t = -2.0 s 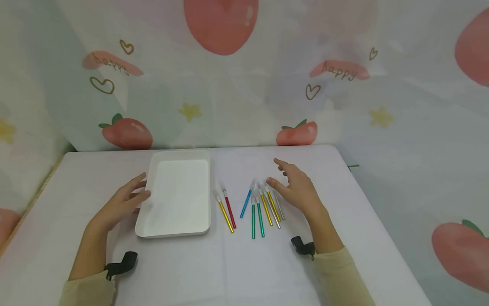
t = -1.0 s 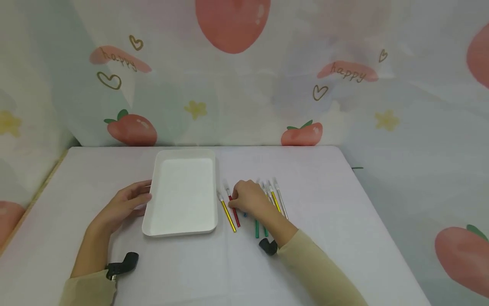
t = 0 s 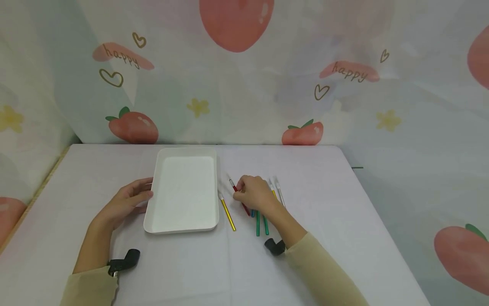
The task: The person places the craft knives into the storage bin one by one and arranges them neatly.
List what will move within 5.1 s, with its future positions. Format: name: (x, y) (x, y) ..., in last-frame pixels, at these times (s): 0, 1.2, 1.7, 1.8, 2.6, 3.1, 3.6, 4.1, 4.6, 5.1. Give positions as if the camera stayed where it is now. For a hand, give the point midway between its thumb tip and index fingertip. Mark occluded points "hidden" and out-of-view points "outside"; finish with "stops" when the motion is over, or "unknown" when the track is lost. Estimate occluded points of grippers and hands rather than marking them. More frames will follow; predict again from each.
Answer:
red craft knife: (239, 196) (201, 185) (181, 187) (176, 186) (161, 205) (154, 212) (143, 214) (148, 221) stops
right hand: (247, 193) (213, 189) (198, 191) (195, 190) (181, 201) (173, 206) (168, 206) (174, 200) (220, 188) (231, 199)

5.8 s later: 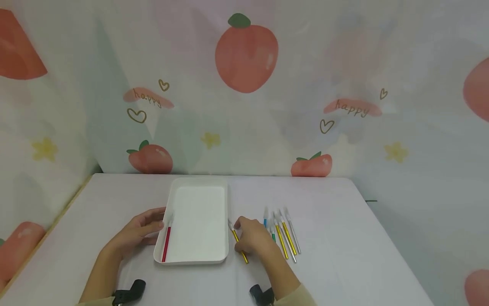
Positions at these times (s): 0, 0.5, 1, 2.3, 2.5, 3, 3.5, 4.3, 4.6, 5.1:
gold craft knife: (238, 242) (239, 238) (233, 227) (203, 236) (201, 236) (195, 241) stops
left hand: (175, 216) (176, 216) (175, 215) (193, 219) (192, 218) (193, 218) (194, 219) (188, 212) stops
right hand: (244, 237) (246, 230) (240, 219) (212, 230) (210, 230) (213, 223) (266, 206) (287, 219) stops

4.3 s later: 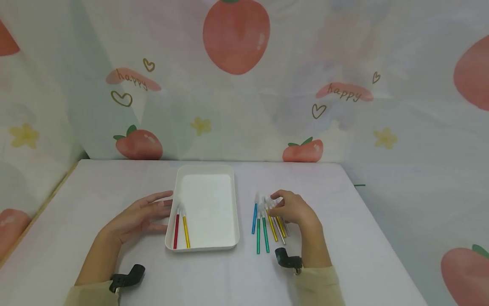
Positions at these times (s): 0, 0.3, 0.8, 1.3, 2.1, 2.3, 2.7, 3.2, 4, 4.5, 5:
gold craft knife: (281, 225) (281, 225) (281, 225) (276, 218) (275, 220) (276, 221) (276, 223) (276, 221) (251, 216) (238, 215) (225, 217)
left hand: (178, 199) (179, 201) (177, 199) (180, 200) (183, 207) unknown
right hand: (278, 205) (277, 208) (277, 209) (278, 206) (277, 207) (277, 209) (276, 213) (278, 210) (252, 199) (240, 201) (228, 202)

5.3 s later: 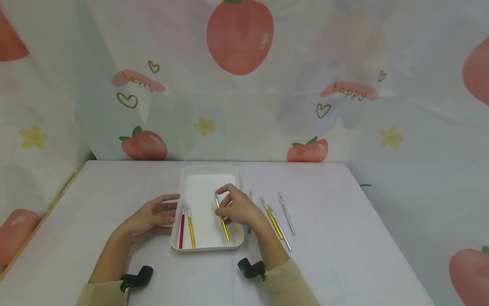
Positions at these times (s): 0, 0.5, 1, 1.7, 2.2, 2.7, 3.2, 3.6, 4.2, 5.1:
gold craft knife: (222, 218) (211, 222) (202, 226) (194, 227) stops
blue craft knife: (250, 229) (250, 229) (250, 229) (250, 229) (250, 229) (250, 229) (250, 229) (250, 229) (250, 216) (248, 218)
right hand: (224, 202) (215, 206) (207, 210) (201, 217) (207, 210) (240, 190) (256, 189) (258, 194) (253, 198) (252, 211)

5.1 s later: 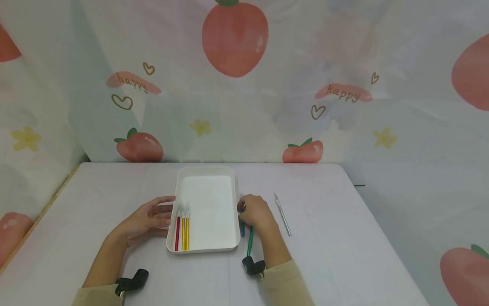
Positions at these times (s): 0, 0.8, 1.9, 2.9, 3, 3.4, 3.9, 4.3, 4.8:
blue craft knife: (242, 219) (244, 204) (224, 207) (209, 217) (208, 219) (205, 221) (195, 229) stops
right hand: (248, 212) (251, 192) (230, 196) (216, 207) (215, 209) (212, 212) (207, 218) (205, 220) (210, 216)

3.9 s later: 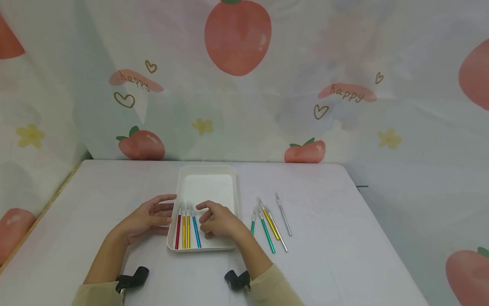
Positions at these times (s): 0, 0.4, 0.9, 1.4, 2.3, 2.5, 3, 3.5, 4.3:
right hand: (207, 217) (205, 219) (211, 215) (231, 197) (279, 185) (283, 186) (291, 191) (290, 199) (288, 206)

